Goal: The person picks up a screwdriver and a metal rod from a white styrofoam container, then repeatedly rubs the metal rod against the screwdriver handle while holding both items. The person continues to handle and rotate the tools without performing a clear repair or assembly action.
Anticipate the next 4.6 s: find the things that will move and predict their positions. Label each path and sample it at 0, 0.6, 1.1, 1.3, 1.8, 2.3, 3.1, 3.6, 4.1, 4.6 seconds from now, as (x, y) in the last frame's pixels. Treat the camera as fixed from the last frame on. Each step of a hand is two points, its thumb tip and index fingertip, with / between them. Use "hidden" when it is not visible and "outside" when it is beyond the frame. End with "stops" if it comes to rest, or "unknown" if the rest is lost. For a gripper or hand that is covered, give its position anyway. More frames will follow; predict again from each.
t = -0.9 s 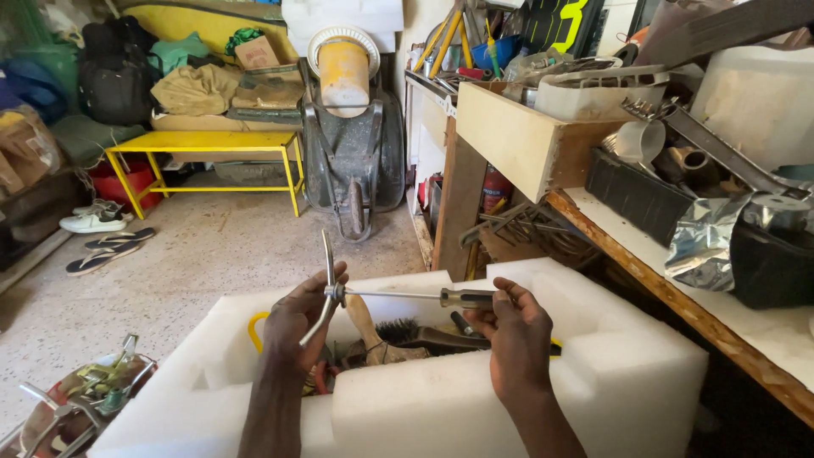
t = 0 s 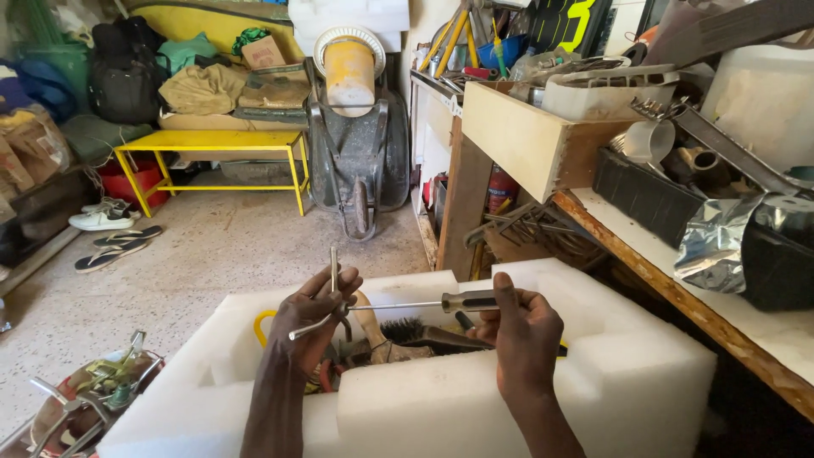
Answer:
dark-handled screwdriver: (448, 303) (428, 257) (359, 275) (348, 269) (364, 281) (377, 277) (375, 289) (359, 294) (364, 290) (364, 300)
three-armed metal rod piece: (338, 308) (349, 310) (321, 324) (325, 322) (327, 322) (338, 319) (336, 323) (334, 322) (331, 317) (330, 324)
left hand: (338, 295)/(343, 269) (341, 283)/(357, 295) (319, 303)/(324, 309) (326, 304)/(326, 307) (334, 295)/(339, 299) (351, 292)/(351, 299) (350, 297)/(347, 306) (347, 298)/(345, 305) stops
right hand: (502, 277)/(496, 297) (471, 213)/(469, 226) (363, 237)/(372, 232) (348, 234)/(352, 208) (372, 263)/(371, 236) (391, 267)/(384, 231) (379, 272)/(398, 253) (360, 293)/(383, 261) (374, 292)/(375, 255) (376, 299)/(379, 269)

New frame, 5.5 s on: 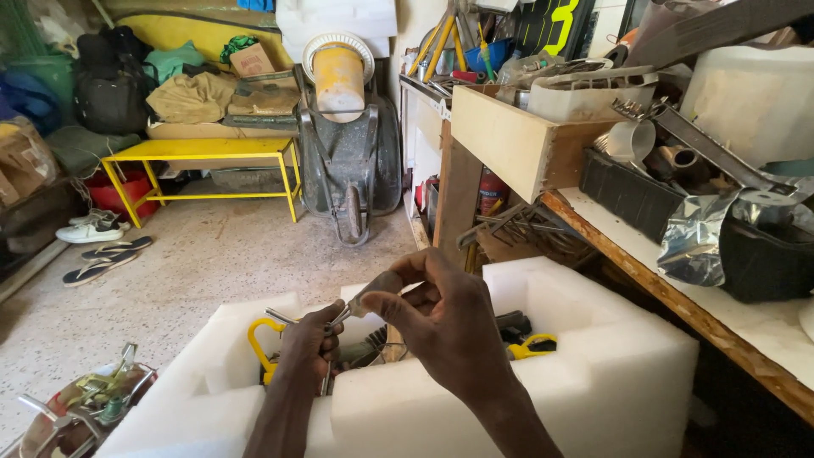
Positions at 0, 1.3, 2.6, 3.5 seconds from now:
dark-handled screwdriver: (360, 305) (362, 308) (364, 303) (377, 313)
right hand: (363, 304)/(385, 280) (371, 311)/(376, 273) (395, 310)/(383, 266) (395, 310)/(398, 283)

